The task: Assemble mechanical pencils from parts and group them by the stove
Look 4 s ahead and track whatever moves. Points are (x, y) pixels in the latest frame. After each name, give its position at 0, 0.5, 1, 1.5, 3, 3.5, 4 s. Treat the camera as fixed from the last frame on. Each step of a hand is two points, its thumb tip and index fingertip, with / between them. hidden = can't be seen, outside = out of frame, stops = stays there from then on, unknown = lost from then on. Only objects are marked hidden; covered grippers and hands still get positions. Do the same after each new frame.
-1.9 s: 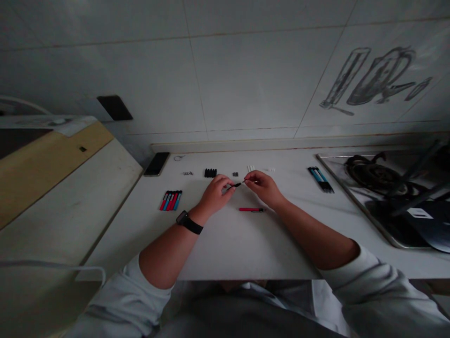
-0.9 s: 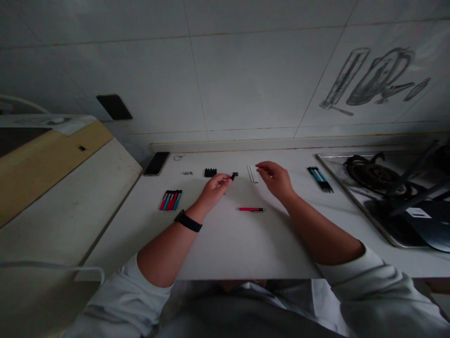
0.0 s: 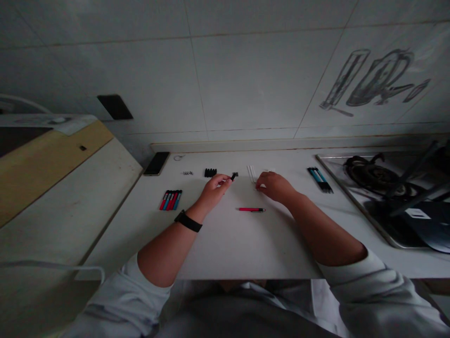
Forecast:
red pencil barrel: (251, 209) (251, 209) (251, 209) (251, 209) (251, 209) (246, 200) (256, 172)
thin white inner tube: (255, 178) (250, 189) (249, 192) (244, 183) (240, 170) (231, 161) (242, 173)
right hand: (259, 188)/(257, 189) (255, 190)/(254, 193) (254, 190)/(253, 191) (252, 182)/(250, 185) (258, 169)/(253, 167) (244, 205)/(243, 205) (255, 173)/(252, 173)

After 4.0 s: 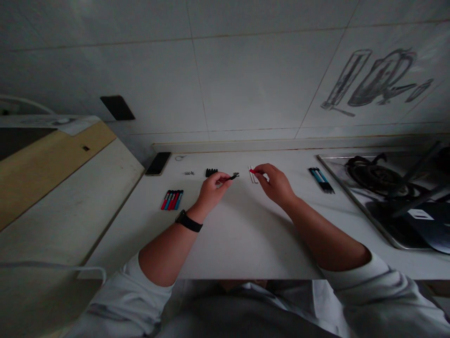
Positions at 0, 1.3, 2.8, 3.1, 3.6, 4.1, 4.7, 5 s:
red pencil barrel: (257, 172) (250, 185) (250, 185) (250, 186) stops
black pencil grip: (233, 177) (237, 185) (235, 186) stops
left hand: (230, 181)/(229, 179) (234, 186)/(234, 188) (235, 188)/(233, 184) (234, 186)/(233, 189) (234, 187)/(234, 187) stops
right hand: (256, 173)/(253, 173) (247, 185)/(245, 185) (247, 185)/(245, 186) (246, 186)/(245, 186) (247, 186)/(245, 185) (246, 187)/(244, 187) (247, 189)/(245, 189) (246, 190)/(244, 191)

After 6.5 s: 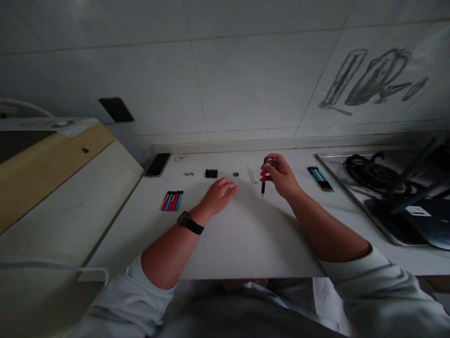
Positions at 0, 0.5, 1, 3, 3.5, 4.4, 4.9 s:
red pencil barrel: (264, 172) (265, 172) (292, 156) hidden hidden (310, 175) (311, 174)
black pencil grip: (263, 188) (263, 188) (289, 172) hidden hidden hidden hidden
right hand: (265, 164)/(267, 160) (265, 164)/(268, 160) (295, 148)/(299, 142) unknown

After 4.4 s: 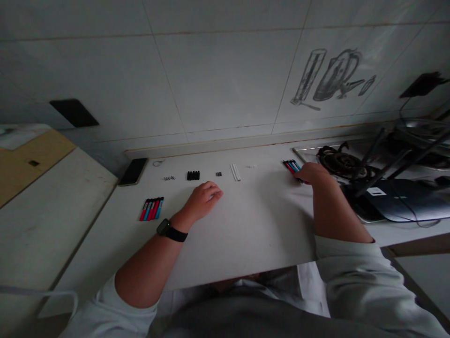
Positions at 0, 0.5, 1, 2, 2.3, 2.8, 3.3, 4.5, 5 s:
left hand: (221, 193)/(222, 196) (222, 193)/(223, 196) (222, 194)/(223, 196) (223, 194)/(223, 197) (223, 194)/(223, 197) (222, 196)/(223, 197) (217, 194)/(218, 191) (198, 183)/(198, 176) (164, 199)/(159, 188)
right hand: (295, 177)/(301, 179) (295, 176)/(302, 179) (294, 168)/(300, 169) (291, 170)/(287, 165) (292, 170)/(288, 164) (273, 159)/(268, 152) (226, 185)/(223, 181) (230, 193)/(227, 193) (230, 192)/(228, 193)

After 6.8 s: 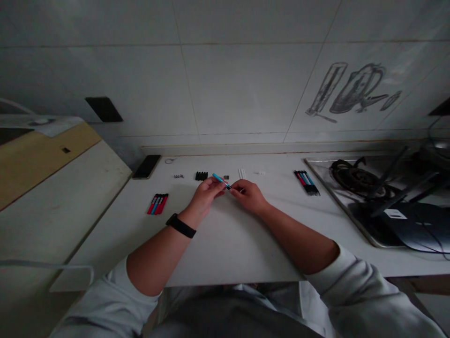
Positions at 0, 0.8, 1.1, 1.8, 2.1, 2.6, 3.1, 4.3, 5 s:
blue pencil barrel: (221, 181) (220, 180) (220, 180) (228, 187) (229, 188) (231, 189) (235, 193) (237, 213) (237, 213)
left hand: (225, 184)/(222, 182) (222, 182)/(222, 180) (223, 182)/(223, 181) (227, 191)/(228, 188) (229, 192)/(230, 190) (231, 195)/(232, 190) (225, 185)/(227, 182) (180, 177)/(183, 169) (182, 177)/(184, 176)
right hand: (231, 190)/(231, 192) (266, 175)/(265, 171) (270, 171)/(269, 170) (238, 182)/(240, 181) (237, 184)/(236, 184) (235, 187)/(235, 185) (235, 196)/(232, 194) (230, 205)/(228, 206) (231, 204)/(229, 205)

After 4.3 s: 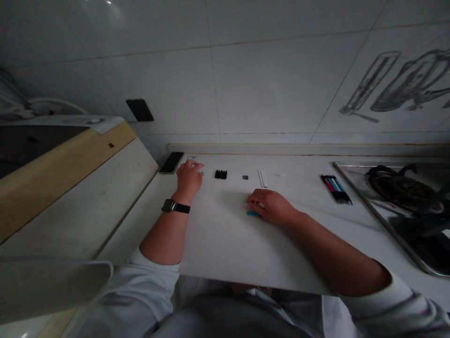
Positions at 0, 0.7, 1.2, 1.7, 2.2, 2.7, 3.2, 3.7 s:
black pencil grip: (226, 175) (226, 175) (226, 175) (226, 175) (230, 176) (231, 175) (250, 178) (253, 185)
small silver pencil tip: hidden hidden (213, 164) (216, 168) (214, 167) (216, 169) (238, 179) (239, 183)
left hand: (201, 174)/(204, 167) (202, 175)/(204, 174) (212, 163)/(211, 166) (217, 167)/(216, 171) (214, 165)/(213, 169) (217, 167)/(215, 170) (239, 182)/(236, 181) (239, 185)/(237, 182)
right hand: (249, 205)/(247, 206) (250, 204)/(248, 205) (254, 195)/(250, 195) (236, 180)/(229, 174) (234, 175)/(230, 176) (235, 176)/(232, 175) (255, 182)/(248, 179) (256, 187)/(252, 184)

